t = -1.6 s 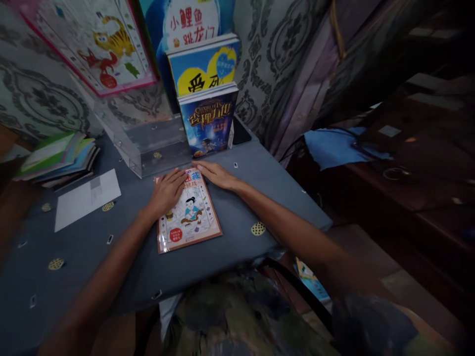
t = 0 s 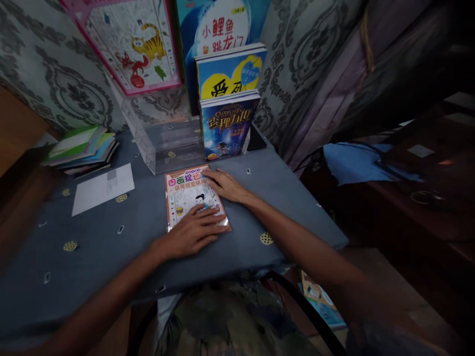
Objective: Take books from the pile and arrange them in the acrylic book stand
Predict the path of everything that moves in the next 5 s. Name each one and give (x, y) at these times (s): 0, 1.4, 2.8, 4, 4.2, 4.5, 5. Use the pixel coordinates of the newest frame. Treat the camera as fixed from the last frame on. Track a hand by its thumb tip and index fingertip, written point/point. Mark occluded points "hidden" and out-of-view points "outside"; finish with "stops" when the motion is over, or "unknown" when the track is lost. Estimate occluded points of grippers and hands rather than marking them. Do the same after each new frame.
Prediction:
orange-bordered picture book with cartoon figure: (194, 202) (194, 202) (196, 203) (172, 201) (172, 199) (170, 188) (170, 181)
left hand: (214, 233)/(228, 229) (176, 202)/(184, 191) (172, 191)/(171, 188) (128, 196)/(151, 189) (130, 185)/(153, 181) (132, 176)/(152, 176) (153, 184)/(154, 173)
right hand: (206, 181)/(199, 173) (212, 261)/(203, 229) (198, 182)/(200, 171) (200, 193)/(198, 196) (195, 185)/(196, 188) (193, 175)/(193, 177) (193, 168)/(191, 170)

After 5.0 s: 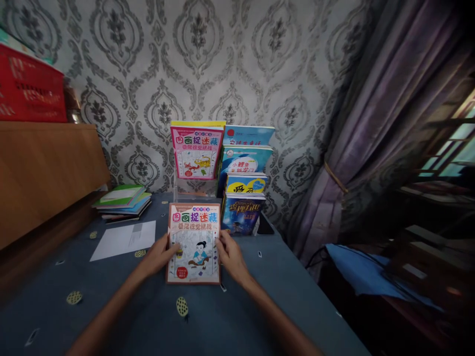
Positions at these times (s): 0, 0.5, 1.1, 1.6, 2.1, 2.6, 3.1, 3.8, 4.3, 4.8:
orange-bordered picture book with cartoon figure: (194, 245) (193, 221) (198, 177) (196, 169) (197, 171) stops
left hand: (181, 245)/(181, 235) (179, 224)/(177, 218) (177, 176)/(175, 168) unknown
right hand: (215, 239)/(213, 240) (214, 223)/(210, 223) (221, 172)/(218, 172) (218, 167)/(215, 168) (219, 177)/(216, 161) (211, 191)/(204, 179) (209, 188)/(203, 177) (209, 186)/(203, 177) (209, 186)/(203, 178) (216, 177)/(207, 167)

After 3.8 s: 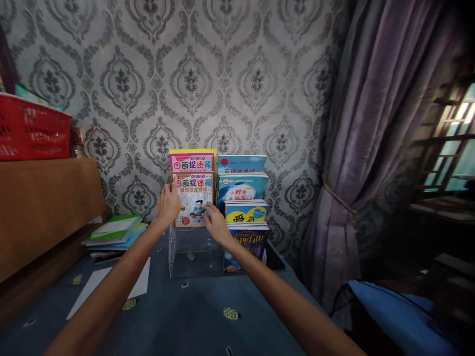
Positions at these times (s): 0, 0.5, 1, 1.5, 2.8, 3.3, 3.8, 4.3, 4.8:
thin white booklet: (108, 283) (108, 283) (108, 283) (108, 283) (108, 283) (108, 283) (108, 283) (113, 289) (125, 308)
left hand: (175, 196)/(176, 177) (174, 197)/(174, 179) (176, 193)/(167, 174) (177, 191)/(169, 174) (175, 194)/(168, 177) (176, 199)/(170, 180) (145, 250)/(146, 245) (132, 287)/(129, 274) (143, 313)/(144, 289)
right hand: (206, 216)/(199, 206) (206, 216)/(200, 207) (212, 207)/(203, 197) (234, 178)/(230, 172) (230, 193)/(220, 183) (215, 215)/(204, 207) (208, 252)/(197, 243) (185, 307)/(175, 298) (186, 310)/(176, 299)

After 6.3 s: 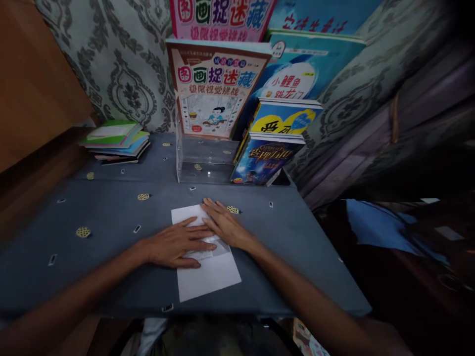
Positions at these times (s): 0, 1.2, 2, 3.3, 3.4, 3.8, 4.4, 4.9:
thin white booklet: (204, 249) (209, 220) stops
left hand: (200, 268)/(217, 248) (197, 212)/(199, 194) (228, 272)/(245, 259) (185, 200)/(191, 192) (185, 201)/(192, 193) (186, 202)/(193, 195) (188, 204)/(193, 195) (217, 205)/(221, 193)
right hand: (203, 219)/(197, 205) (230, 197)/(220, 190) (224, 201)/(218, 190) (191, 223)/(184, 210) (183, 232)/(178, 215) (182, 281)/(170, 258) (205, 254)/(202, 232) (205, 255)/(202, 231)

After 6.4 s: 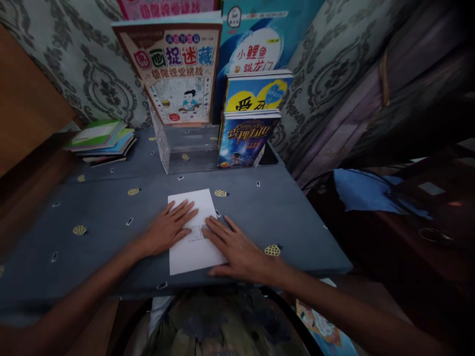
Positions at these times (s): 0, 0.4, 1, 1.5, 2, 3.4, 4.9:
thin white booklet: (195, 229) (197, 254) (195, 178) (198, 202) stops
left hand: (189, 231)/(199, 211) (191, 257)/(203, 234) (170, 195)/(174, 181) (177, 194)/(180, 186) (178, 196)/(182, 184) (215, 241)/(231, 236) (176, 187)/(183, 182)
right hand: (207, 278)/(200, 231) (224, 279)/(204, 271) (217, 160)/(220, 174) (209, 182)/(211, 184) (170, 199)/(171, 180) (209, 188)/(206, 175) (199, 250)/(191, 226)

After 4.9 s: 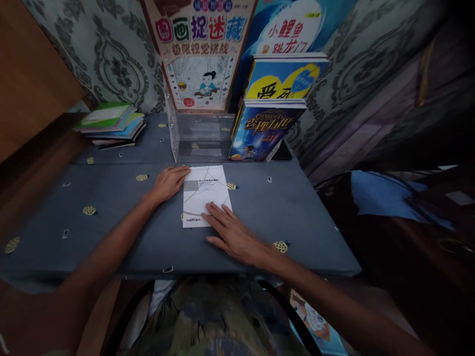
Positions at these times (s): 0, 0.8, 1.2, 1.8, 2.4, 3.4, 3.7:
thin white booklet: (206, 195) (208, 194) (206, 192) (207, 182) (203, 159) (199, 136) (197, 109)
left hand: (185, 176)/(191, 171) (185, 173)/(190, 169) (184, 170)/(183, 161) (188, 167)/(191, 164) unknown
right hand: (206, 240)/(199, 216) (216, 201)/(215, 185) (215, 203)/(214, 187) (227, 180)/(221, 168) (220, 164)/(214, 157) (218, 142)/(216, 137) (217, 117)/(215, 111)

